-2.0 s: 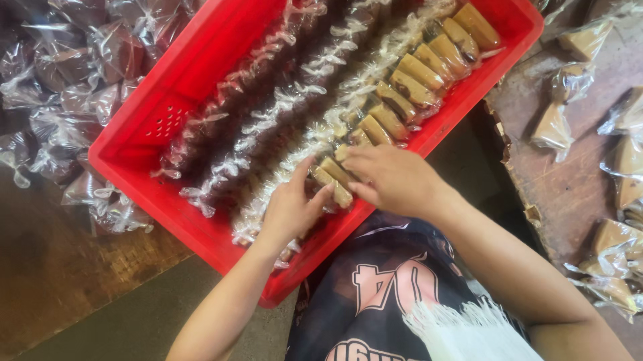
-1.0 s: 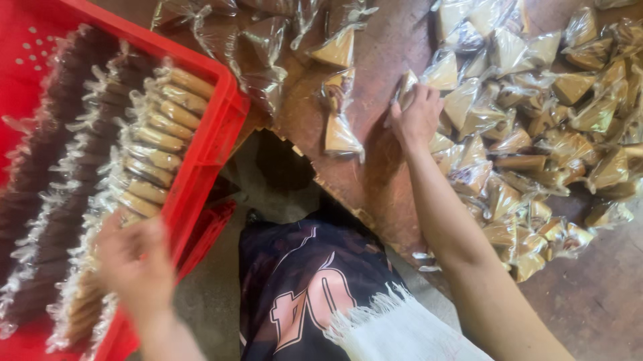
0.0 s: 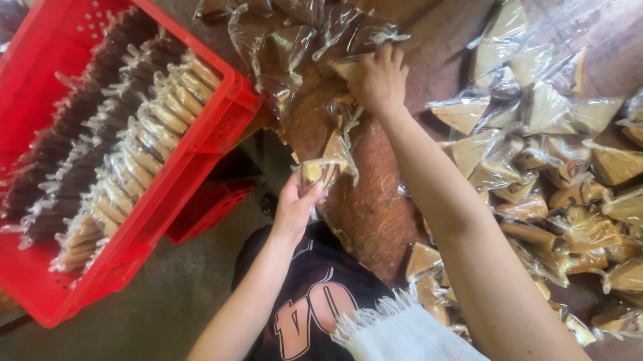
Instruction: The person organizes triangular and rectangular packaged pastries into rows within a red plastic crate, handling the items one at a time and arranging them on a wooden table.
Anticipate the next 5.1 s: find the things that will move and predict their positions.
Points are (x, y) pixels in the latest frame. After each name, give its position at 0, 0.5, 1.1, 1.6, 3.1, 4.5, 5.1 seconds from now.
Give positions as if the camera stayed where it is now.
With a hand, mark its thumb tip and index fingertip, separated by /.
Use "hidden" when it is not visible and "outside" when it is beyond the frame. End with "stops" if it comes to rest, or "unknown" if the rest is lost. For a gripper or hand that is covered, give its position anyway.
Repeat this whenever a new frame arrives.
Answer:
wrapped marbled pastry wedge: (318, 172) (334, 175) (345, 199) (327, 199) outside hidden hidden
wrapped golden triangular pastry: (352, 70) (368, 140) (328, 177) (309, 186) (43, 318) hidden hidden
wrapped golden triangular pastry: (444, 162) (444, 162) (444, 162) (448, 156) (30, 288) hidden hidden
wrapped marbled triangular pastry: (461, 113) (461, 113) (461, 113) (461, 113) hidden (441, 134) (406, 135)
left hand: (319, 183)/(316, 167) (325, 175)/(326, 162) (331, 170)/(315, 155) (305, 171)/(293, 152) (46, 311)/(37, 293) (40, 248)/(31, 247) (362, 198)/(356, 169)
right hand: (356, 86)/(362, 58) (392, 138)/(394, 140) (347, 195)/(355, 175) (445, 161)/(474, 141) (45, 298)/(52, 261) (437, 153)/(447, 135) (414, 151)/(409, 138)

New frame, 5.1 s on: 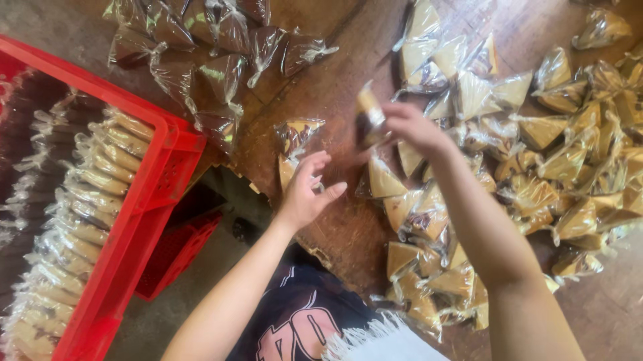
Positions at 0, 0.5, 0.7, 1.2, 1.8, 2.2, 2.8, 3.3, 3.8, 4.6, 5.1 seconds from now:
wrapped marbled triangular pastry: (370, 116) (306, 178) (301, 176) (296, 194) (271, 196) (260, 222) outside outside outside outside outside
wrapped pale triangular pastry: (420, 55) (412, 33) (389, 63) (297, 170) (281, 184) (274, 219) outside outside outside outside outside
wrapped marbled pastry wedge: hidden hidden hidden (366, 142) (368, 143) (275, 229) outside outside outside hidden hidden
left hand: (341, 187)/(328, 159) (317, 185)/(316, 174) (302, 179)/(305, 171) (295, 183)/(304, 166) (285, 191)/(267, 176) (250, 206)/(245, 186) outside outside outside outside (65, 353)/(21, 328)
right hand: (380, 129)/(373, 118) (404, 29)/outside (387, 72)/(403, 43) (323, 212)/(328, 197) (361, 157)/(371, 141) (289, 206)/(277, 177) outside/(67, 358) outside outside outside (240, 194)/(242, 179)

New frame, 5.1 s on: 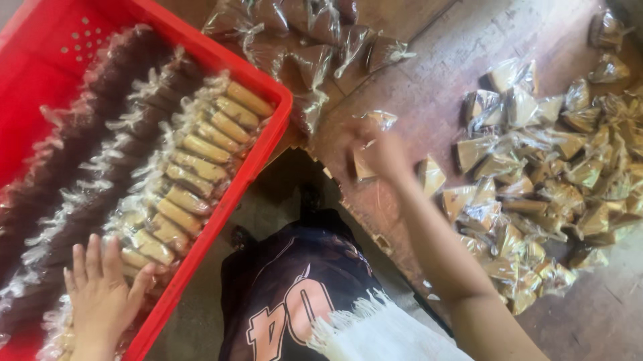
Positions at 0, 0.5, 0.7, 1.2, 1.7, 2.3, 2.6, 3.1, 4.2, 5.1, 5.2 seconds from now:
wrapped chocolate-swirl pastry: (482, 108) (492, 102) (490, 102) (257, 156) (180, 250) (173, 241) (160, 249) (146, 262) hidden hidden hidden
wrapped tan triangular pastry: hidden hidden hidden hidden hidden hidden hidden hidden (453, 92) (464, 72) (458, 69)
left hand: (152, 268)/(113, 236) (154, 244)/(113, 224) (152, 240)/(117, 223) (164, 271)/(130, 246) (164, 287)/(147, 264) (102, 245)/(95, 222) (156, 200)/(157, 175) (156, 207)/(157, 180) (165, 220)/(135, 199) (309, 128)/(295, 98) (336, 124)/(330, 93)
right hand: (352, 142)/(355, 129) (483, 84)/(508, 96) (470, 82)/(477, 83) (250, 172)/(232, 132) (129, 287)/(117, 265) (149, 264)/(151, 253) (139, 290)/(144, 273) (138, 310)/(145, 291) (261, 170)/(249, 149) (455, 104)/(466, 84) (477, 98)/(488, 79)

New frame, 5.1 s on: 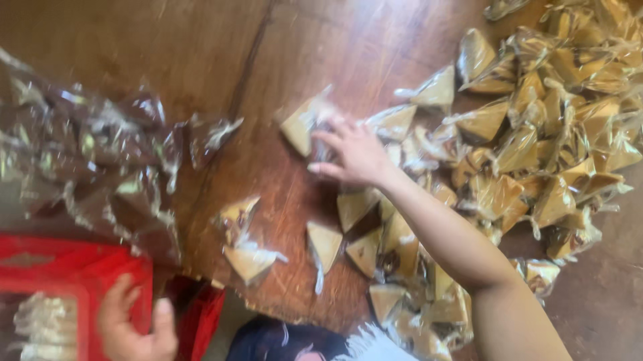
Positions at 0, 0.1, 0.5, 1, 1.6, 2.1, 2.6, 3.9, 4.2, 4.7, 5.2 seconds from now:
wrapped golden triangular pastry: hidden hidden hidden hidden (436, 140) (324, 324) (322, 291) (194, 335) (62, 279) (76, 248) (38, 296)
wrapped marbled pastry wedge: hidden hidden hidden hidden hidden (405, 133) (360, 248) (213, 335) (71, 299) (64, 278) (40, 320)
wrapped golden pastry wedge: hidden hidden hidden hidden hidden hidden hidden (435, 120) (462, 103) (183, 285) outside
left hand: (164, 301)/(125, 285) (196, 272)/(164, 250) (349, 161)/(352, 128) (351, 187)/(357, 158) (326, 253)/(315, 219) (331, 293)/(335, 289) (300, 297)/(322, 269) outside/(166, 322) (38, 289)/(22, 276) (50, 274)/(23, 268) (40, 354)/(22, 341)
right hand: (325, 152)/(326, 121) (343, 134)/(345, 103) (483, 30)/(496, 25) (486, 36)/(500, 18) (458, 154)/(436, 131) (401, 143)/(422, 130) (385, 264)/(376, 250) (427, 127)/(455, 112) (444, 84)/(447, 77) (230, 285)/(236, 268) (47, 343)/(57, 324)

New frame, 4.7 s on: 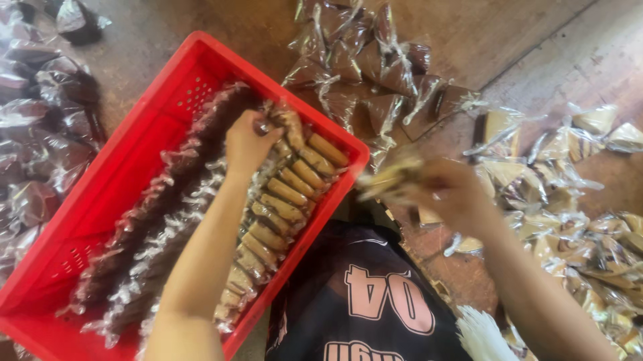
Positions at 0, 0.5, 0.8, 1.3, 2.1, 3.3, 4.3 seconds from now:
wrapped golden triangular pastry: (288, 125) (268, 137) (263, 137) (274, 130) stops
wrapped marbled pastry wedge: (278, 138) (255, 155) (251, 152) (263, 145) (257, 137) (261, 145) (261, 145)
wrapped golden pastry wedge: (392, 175) (254, 171) (247, 165) (254, 157) hidden (251, 157) (251, 157)
wrapped pale pastry wedge: hidden hidden hidden hidden hidden (455, 240) (430, 219)
left hand: (279, 130)/(264, 117) (243, 175)/(227, 163) (255, 167)/(232, 149) (261, 156)/(243, 134) (273, 142)/(234, 132) (458, 258)/(465, 214) (434, 218)/(430, 211)
right hand: (419, 195)/(426, 187) (270, 166)/(278, 159) (268, 164)/(267, 139) (279, 143)/(276, 108) (542, 167)/(541, 152) (473, 231)/(467, 225) (459, 217)/(481, 217)

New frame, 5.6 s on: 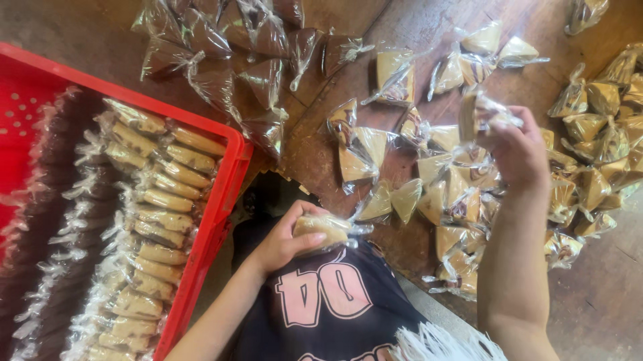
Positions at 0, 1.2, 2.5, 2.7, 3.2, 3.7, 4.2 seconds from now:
wrapped pale pastry wedge: (323, 231) (105, 262) (113, 207) stops
wrapped marbled pastry wedge: (481, 118) (123, 233) (121, 191) stops
wrapped marbled triangular pastry: (412, 128) hidden (382, 151) (405, 135) (413, 133) (428, 109) (357, 149)
wrapped tan triangular pastry: (355, 165) (355, 165) (355, 165) (355, 165) (355, 165) (355, 165) (312, 198)
left hand: (320, 238)/(319, 216) (94, 264)/(68, 252) (83, 217)/(23, 209) (216, 182)/(184, 151) (348, 225)/(350, 188) (341, 225)/(338, 189) (306, 196)/(314, 180)
right hand: (501, 124)/(502, 114) (85, 233)/(83, 210) (373, 151)/(379, 128) (402, 152)/(416, 141) (420, 150)/(433, 133) (416, 120)/(434, 108) (356, 161)/(359, 148)

